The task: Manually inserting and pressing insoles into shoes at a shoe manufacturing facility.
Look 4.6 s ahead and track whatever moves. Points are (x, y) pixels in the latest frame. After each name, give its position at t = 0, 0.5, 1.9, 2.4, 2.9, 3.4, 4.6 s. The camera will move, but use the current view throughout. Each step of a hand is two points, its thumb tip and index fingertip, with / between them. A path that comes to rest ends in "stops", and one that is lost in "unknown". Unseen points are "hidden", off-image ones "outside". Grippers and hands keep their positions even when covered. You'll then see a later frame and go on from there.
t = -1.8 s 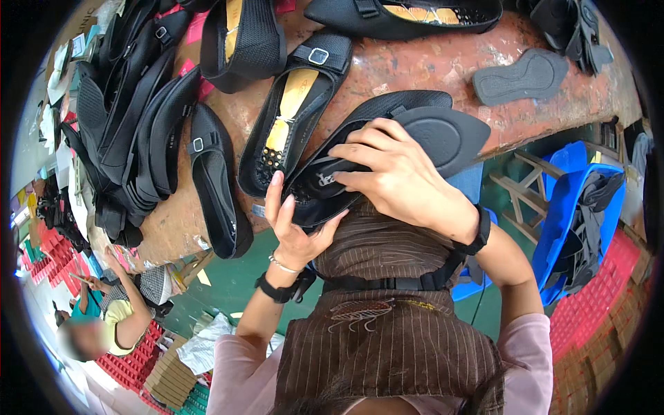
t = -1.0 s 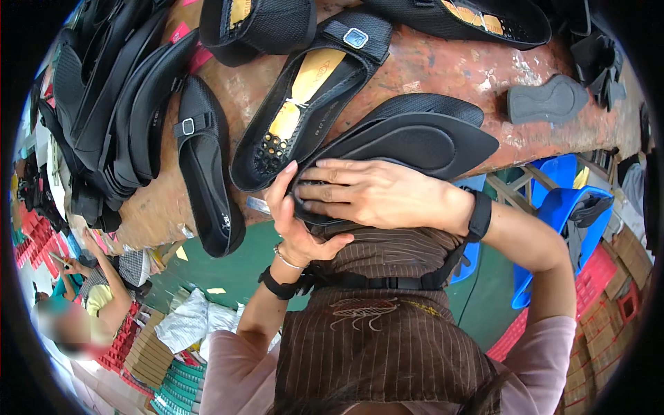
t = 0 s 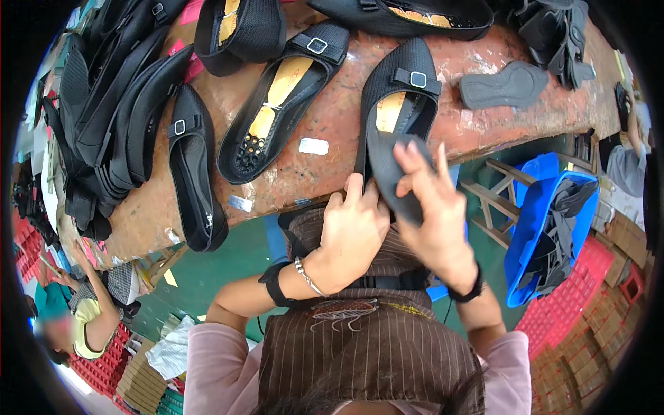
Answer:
black buckled flat shoe: (394, 114) (395, 111) (392, 114) (187, 155) stops
black buckled flat shoe: (280, 102) (280, 102) (280, 102) (280, 102) (285, 99) (316, 140) (318, 134)
dark grey insole: (394, 171) (390, 133) (385, 137) (192, 180) stops
dark grey insole: (502, 86) (502, 86) (502, 86) (517, 95) (553, 154) (386, 137) (338, 122)
left hand: (378, 220)/(375, 191) (380, 219)/(381, 177) (383, 222)/(383, 187) (205, 247)/(195, 243) (273, 172)/(266, 163) (299, 191)/(240, 160) (321, 205)/(289, 174)
right hand: (404, 192)/(403, 174) (397, 127)/(396, 94) (400, 110)/(396, 105) (518, 102)/(518, 73) (598, 132)/(576, 92) (348, 177)/(327, 160) (338, 144)/(324, 127)

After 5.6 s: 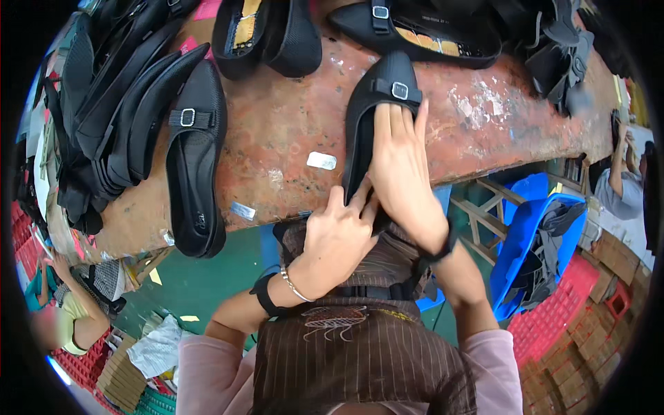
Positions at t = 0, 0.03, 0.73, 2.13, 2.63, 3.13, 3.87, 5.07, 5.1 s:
black buckled flat shoe: (379, 130) (378, 132) (375, 119) (175, 152) stops
black buckled flat shoe: (294, 36) (294, 36) (294, 36) (296, 14) (341, 171) (337, 167) (336, 166) (390, 128) (391, 128)
dark grey insole: (368, 150) (366, 148) hidden (175, 181) stops
dark grey insole: hidden hidden hidden (558, 166) (505, 156) (360, 183) (349, 181) (383, 161) (383, 160)
left hand: (367, 237)/(370, 198) (365, 239)/(368, 198) (380, 223)/(377, 193) (322, 45)/(270, 25) (280, 215)/(284, 209) (316, 219)/(203, 173) (285, 206)/(279, 161) (371, 227)/(366, 209) (373, 227)/(367, 207)
right hand: (389, 145)/(385, 112) (387, 156)/(385, 113) (368, 111)/(373, 114) (560, 197)/(564, 116) (498, 197)/(516, 137) (320, 208)/(307, 183) (294, 209)/(272, 189) (389, 192)/(380, 156) (387, 184)/(378, 147)

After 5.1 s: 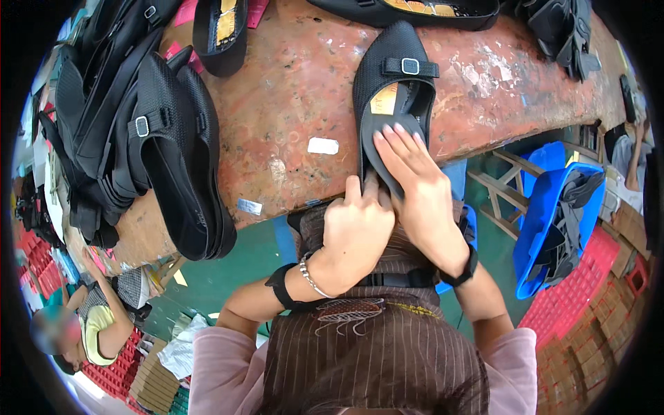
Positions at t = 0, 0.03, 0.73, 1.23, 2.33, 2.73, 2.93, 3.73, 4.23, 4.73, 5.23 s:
black buckled flat shoe: (392, 109) (393, 109) (392, 115) (395, 110) (147, 129) (137, 167) stops
black buckled flat shoe: hidden hidden hidden hidden hidden hidden hidden (351, 107) (310, 157) stops
dark grey insole: (386, 145) (386, 143) (387, 137) (384, 133) (146, 167) (149, 198) stops
dark grey insole: hidden hidden hidden hidden hidden hidden hidden (539, 14) (562, 60) (502, 78) (563, 262)
dark grey insole: hidden hidden hidden hidden hidden hidden hidden outside (573, 33) outside (373, 26)
dark grey insole: hidden hidden hidden hidden hidden (572, 18) (584, 41) (524, 119) (531, 183) (529, 94) (511, 109)
left hand: (381, 216)/(374, 197) (382, 214)/(375, 194) (387, 222)/(381, 182) (384, 222)/(377, 185) (188, 243)/(167, 251) (180, 253)/(153, 243) (347, 18)/outside (307, 216)/(299, 193) (486, 132)/(504, 77) (441, 163)/(427, 95) (422, 70)/(425, 68)
right hand: (396, 177)/(382, 140) (393, 169)/(379, 131) (392, 120)/(396, 91) (392, 116)/(396, 87) outside/(565, 16) (571, 19)/(570, 23) (588, 42)/(588, 47) (534, 129)/(521, 61) (544, 207)/(535, 151) (543, 72)/(552, 64) (623, 244)/(639, 212)

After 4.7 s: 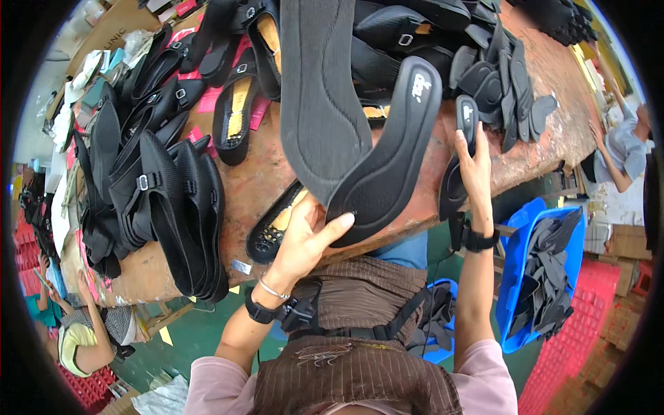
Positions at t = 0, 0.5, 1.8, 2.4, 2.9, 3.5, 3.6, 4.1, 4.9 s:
black buckled flat shoe: (280, 220) (280, 220) (280, 220) (300, 198) (292, 217) (284, 218) (284, 224) (300, 208) (317, 194)
dark grey insole: (392, 156) (478, 278) (436, 228) (451, 203) (316, 225) (306, 229) (305, 233) (311, 207) (315, 214)
dark grey insole: (322, 93) (310, 138) (417, 151) stops
dark grey insole: (459, 156) (439, 176) stops
left hand: (350, 219)/(343, 179) (330, 165)/(342, 161) (243, 398)/outside (282, 254)/(273, 241) (284, 265)/(218, 238) (254, 263)/(243, 231) (248, 255)/(245, 235) (308, 276)/(293, 239) (333, 284)/(326, 258)
right hand: (461, 133)/(475, 122) (546, 243)/(550, 207) (475, 193)/(444, 172) (490, 178)/(458, 154) (282, 253)/(271, 241) (263, 267)/(248, 259) (264, 269)/(250, 261) (315, 171)/(329, 136) (322, 212)/(321, 181)

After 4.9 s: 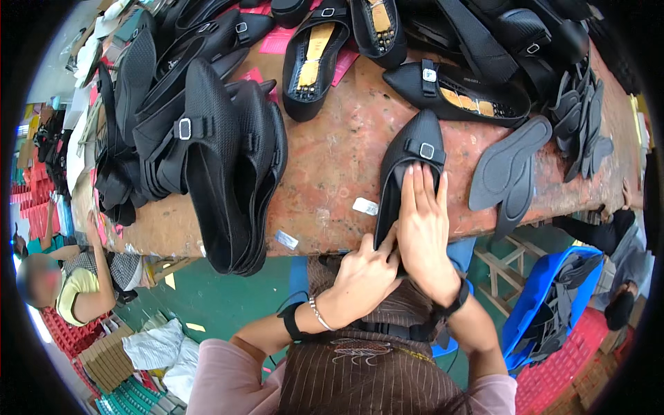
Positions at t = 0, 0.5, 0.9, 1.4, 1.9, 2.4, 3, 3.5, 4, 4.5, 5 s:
black buckled flat shoe: (408, 182) (405, 192) (422, 212) (405, 183) (391, 209) (182, 174) (192, 165) stops
black buckled flat shoe: (378, 23) (378, 23) (378, 23) (378, 23) (378, 23) (378, 23) outside (372, 218) (386, 210) (381, 209) (407, 200)
dark grey insole: (399, 202) hidden hidden hidden (375, 223) hidden hidden hidden hidden hidden hidden
dark grey insole: (506, 163) (506, 163) (506, 163) (506, 163) (506, 163) (516, 159) (528, 262) (466, 229) (393, 225) (392, 222) (415, 199)
left hand: (395, 279)/(394, 250) (401, 289)/(399, 251) (413, 305)/(408, 277) (400, 276)/(400, 244) (361, 309)/(357, 286) (230, 278)/(214, 265) (407, 56)/(380, 43) (330, 254)/(324, 247) (359, 264)/(285, 221) (327, 233)/(325, 209) (384, 264)/(381, 226)
right hand: (406, 201)/(415, 167) (412, 199)/(413, 172) (423, 223)/(422, 195) (398, 170)/(403, 172) (473, 170)/(465, 157) (519, 158)/(529, 151) (571, 249)/(558, 211) (446, 248)/(446, 223) (348, 245)/(338, 224) (333, 252)/(318, 235) (441, 158)/(469, 131)

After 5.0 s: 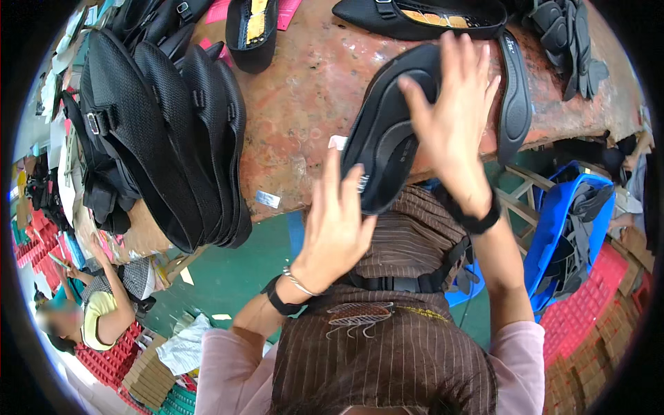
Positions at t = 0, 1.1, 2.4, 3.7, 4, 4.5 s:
black buckled flat shoe: (382, 130) (404, 107) (351, 96) (104, 165) stops
black buckled flat shoe: (252, 26) (252, 26) (252, 26) (372, 72) (359, 152) (363, 149)
dark grey insole: (394, 130) (402, 123) (309, 139) hidden hidden hidden
dark grey insole: (514, 99) (514, 99) (514, 99) (572, 175) (439, 158) (383, 160)
left hand: (374, 211)/(360, 166) (398, 215)/(394, 184) (288, 306)/(263, 273) (318, 162)/(311, 157) (331, 193)/(312, 157) (347, 212)/(253, 150)
right hand: (415, 77)/(440, 41) (412, 162)/(420, 107) (530, 76)/(528, 63) (603, 174)/(587, 132) (429, 178)/(420, 155) (345, 176)/(335, 153)

